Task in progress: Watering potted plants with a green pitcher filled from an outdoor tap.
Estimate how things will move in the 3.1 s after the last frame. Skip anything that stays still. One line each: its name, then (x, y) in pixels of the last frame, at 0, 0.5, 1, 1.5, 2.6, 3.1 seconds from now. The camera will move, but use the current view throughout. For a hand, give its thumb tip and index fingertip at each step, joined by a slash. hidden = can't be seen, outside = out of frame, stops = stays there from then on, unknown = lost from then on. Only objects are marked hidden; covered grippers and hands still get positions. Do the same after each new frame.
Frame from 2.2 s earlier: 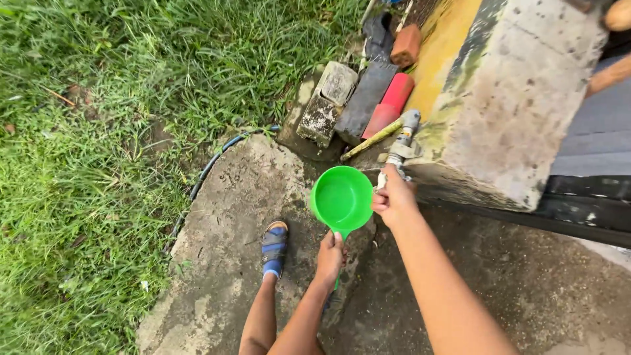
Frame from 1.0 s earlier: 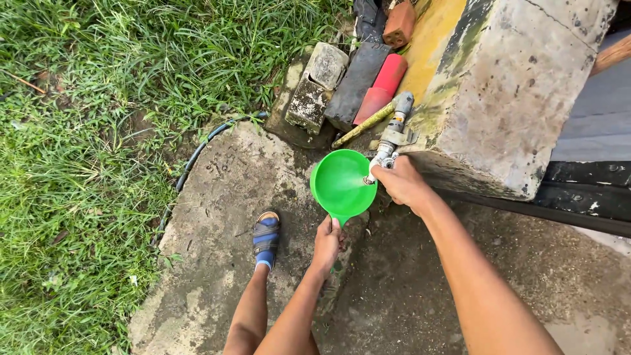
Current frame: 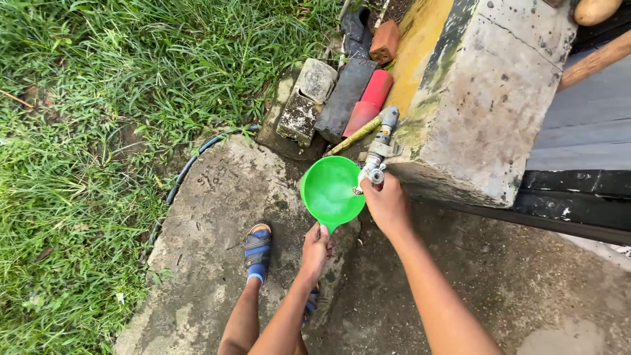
green plastic water dipper: (333, 191) (336, 191) (338, 190) (339, 192) (331, 193) (364, 261)
white metal tap handle: (376, 177) (375, 174) (369, 165) (370, 170) (367, 162) (344, 163)
left hand: (326, 222)/(335, 218) (326, 221)/(337, 228) (328, 222)/(339, 228) (329, 226)/(340, 231) (325, 228)/(335, 235) (331, 284)/(333, 290)
right hand: (364, 179)/(369, 186) (376, 188)/(388, 168) (377, 186)/(378, 163) (370, 188)/(374, 163) (364, 172)/(378, 167) (370, 283)/(366, 277)

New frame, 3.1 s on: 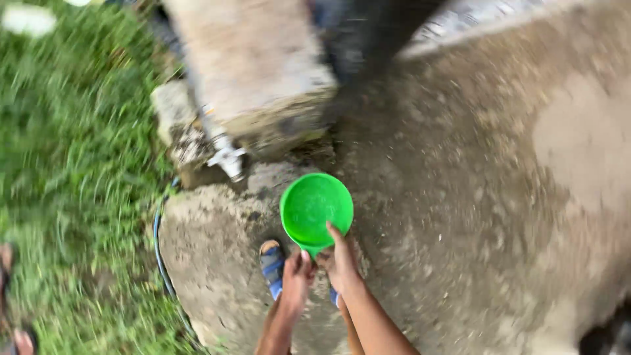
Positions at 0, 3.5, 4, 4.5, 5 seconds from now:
green plastic water dipper: (317, 211) outside outside outside outside
right hand: (327, 225)/(331, 220) outside outside outside outside

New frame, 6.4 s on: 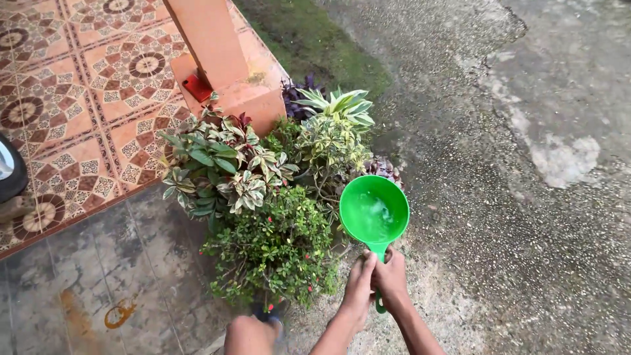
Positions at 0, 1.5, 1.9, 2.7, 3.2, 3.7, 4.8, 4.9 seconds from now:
green plastic water dipper: (374, 211) (350, 182) (348, 180) (345, 176) (341, 174) stops
left hand: (370, 255)/(376, 253) (348, 209)/(352, 210) (346, 207)/(352, 206) (343, 203)/(349, 203) stops
right hand: (366, 251)/(367, 253) (344, 208)/(347, 208) (343, 206)/(348, 208) (340, 203)/(347, 205) (338, 202)/(344, 202) (337, 201)/(343, 200) stops

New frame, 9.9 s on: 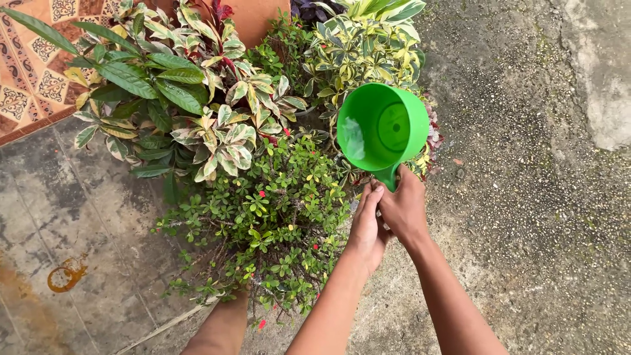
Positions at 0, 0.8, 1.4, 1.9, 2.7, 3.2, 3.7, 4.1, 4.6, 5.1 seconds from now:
left hand: (378, 189)/(382, 178) (372, 181)/(368, 168) (372, 181)/(374, 166) (377, 181)/(377, 167) (375, 183)/(377, 168) (377, 185)/(377, 172) (378, 190)/(382, 177) stops
right hand: (375, 180)/(385, 177) (368, 171)/(377, 166) (370, 170)/(377, 163) (375, 171)/(382, 163) (374, 174)/(381, 167) (377, 175)/(385, 168) (377, 180)/(384, 173) (377, 179)/(384, 170) stops

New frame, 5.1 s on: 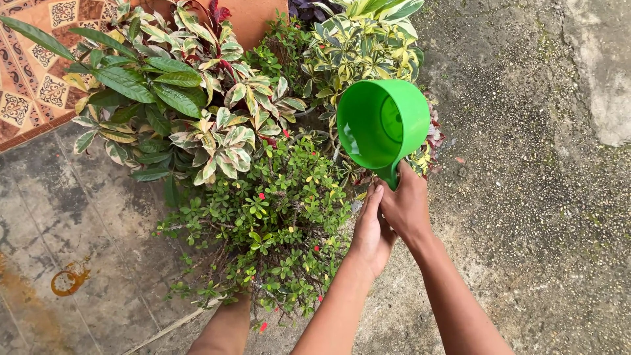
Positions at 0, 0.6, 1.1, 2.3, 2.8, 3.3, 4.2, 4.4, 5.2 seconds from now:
green plastic water dipper: (383, 125) (383, 125) (383, 124) (380, 121) (384, 118) (393, 119) (393, 302) (416, 298) outside
left hand: (377, 189)/(382, 176) (377, 190)/(381, 177) (377, 189)/(384, 177) (375, 188)/(392, 184) (379, 187)/(396, 181) (385, 194)/(403, 186) (388, 346)/(385, 339) (409, 346)/(401, 337) outside
right hand: (378, 179)/(385, 168) (380, 178)/(384, 169) (379, 177)/(386, 168) (380, 179)/(387, 172) (384, 178)/(393, 171) (389, 182)/(402, 180) (381, 337)/(379, 336) (405, 353)/(400, 338) outside

